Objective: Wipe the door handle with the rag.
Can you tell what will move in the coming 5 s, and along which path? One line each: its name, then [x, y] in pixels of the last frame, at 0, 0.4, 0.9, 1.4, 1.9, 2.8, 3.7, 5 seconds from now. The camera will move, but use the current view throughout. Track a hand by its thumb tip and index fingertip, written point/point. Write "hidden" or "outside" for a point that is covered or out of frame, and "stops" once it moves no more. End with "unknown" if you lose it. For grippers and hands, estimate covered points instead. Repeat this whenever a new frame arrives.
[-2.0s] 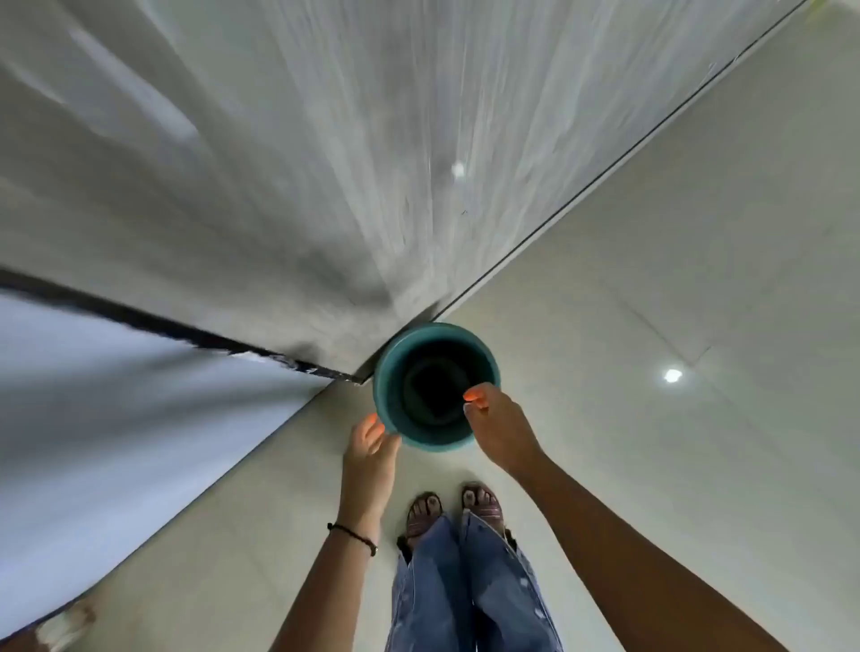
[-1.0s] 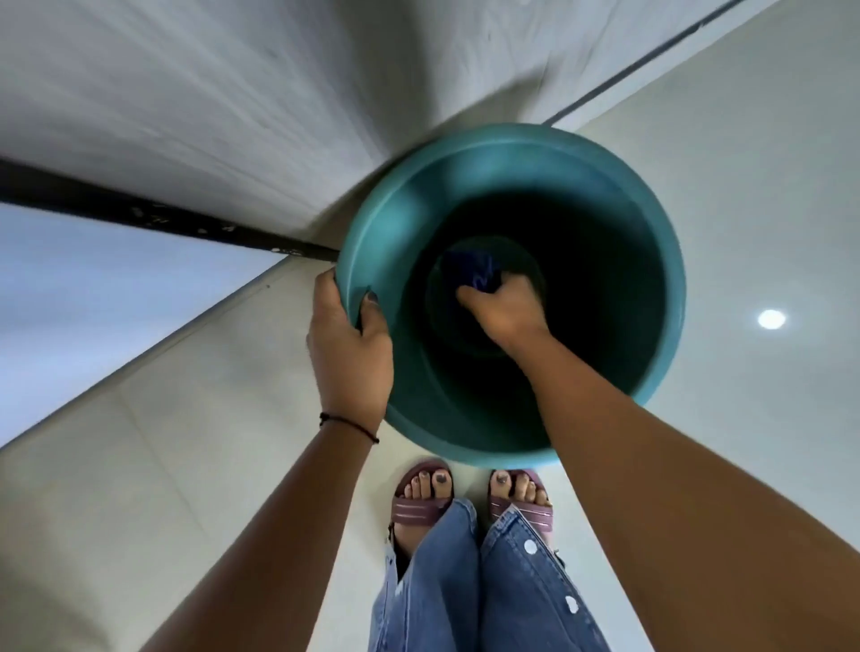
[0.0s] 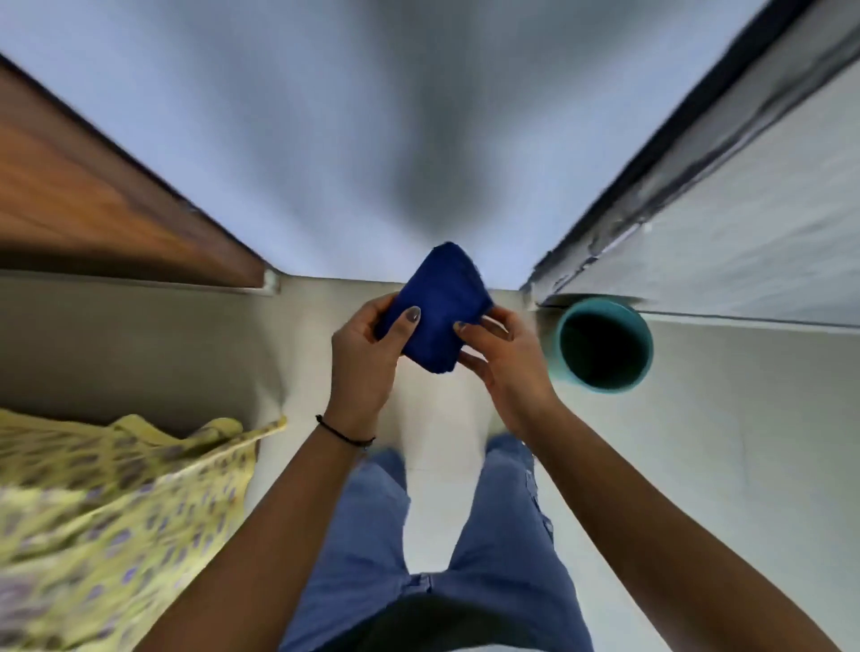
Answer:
blue folded rag: [438, 307] [29, 238] outside outside outside outside outside outside
left hand: [417, 310]/[413, 295] [11, 253]/outside outside outside outside outside outside outside
right hand: [456, 329]/[468, 305] [27, 245]/[34, 216] outside outside outside outside outside outside

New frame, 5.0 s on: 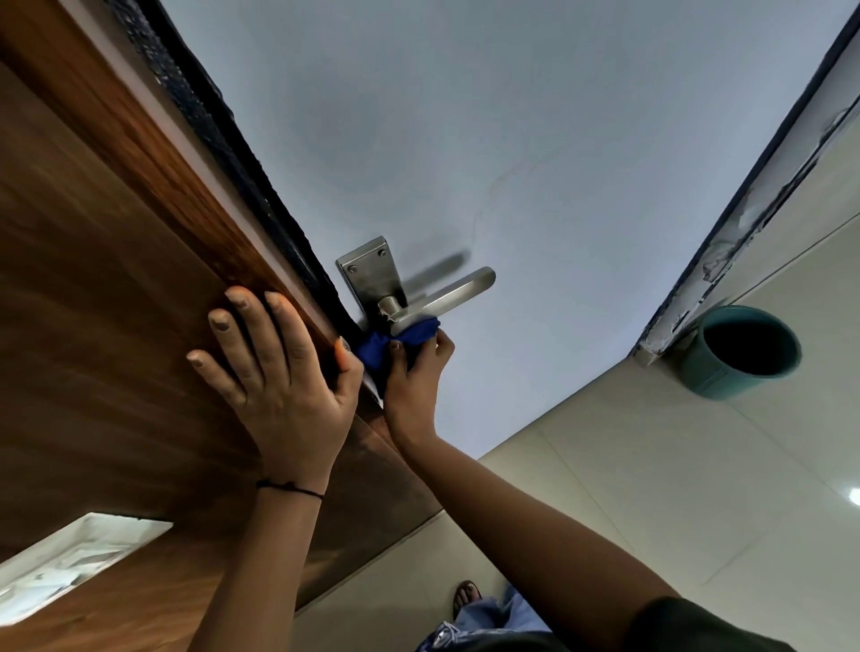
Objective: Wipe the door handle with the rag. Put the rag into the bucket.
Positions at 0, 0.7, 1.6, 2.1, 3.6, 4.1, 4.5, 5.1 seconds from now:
blue folded rag: [390, 348] [456, 341] [410, 340] [395, 333] [442, 376] outside outside outside
left hand: [330, 334]/[262, 295] [329, 332]/[261, 296] [331, 333]/[266, 291] [331, 334]/[266, 293] [362, 338]/[317, 279] outside/[855, 347] outside outside
right hand: [396, 341]/[404, 323] [463, 339]/[486, 306] [419, 347]/[408, 304] [408, 352]/[382, 310] [447, 365]/[457, 331] outside outside outside

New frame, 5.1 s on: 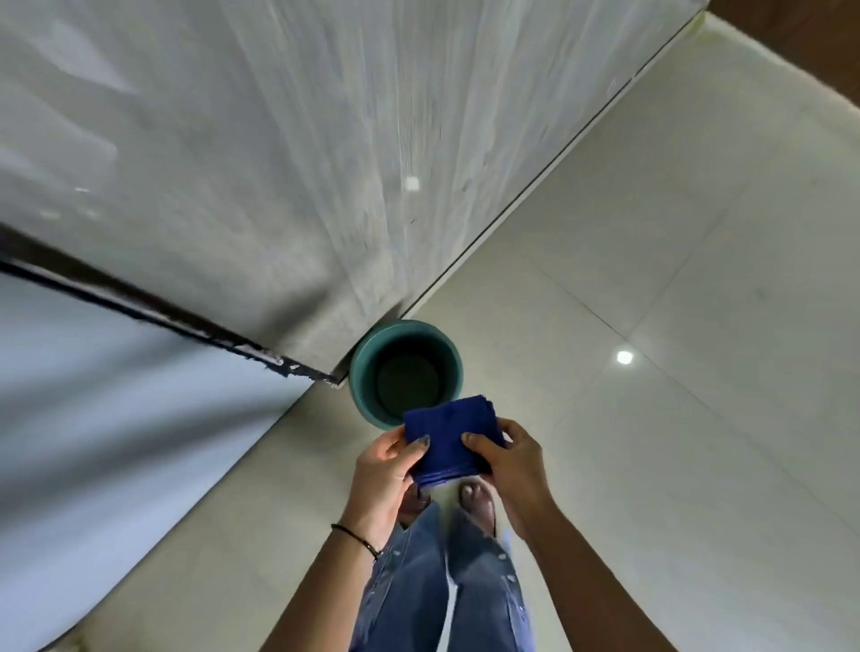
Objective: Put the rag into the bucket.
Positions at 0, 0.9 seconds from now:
blue folded rag: [451, 438] [407, 377]
left hand: [425, 447]/[426, 433] [393, 395]/[389, 390]
right hand: [463, 439]/[474, 424] [422, 377]/[424, 370]

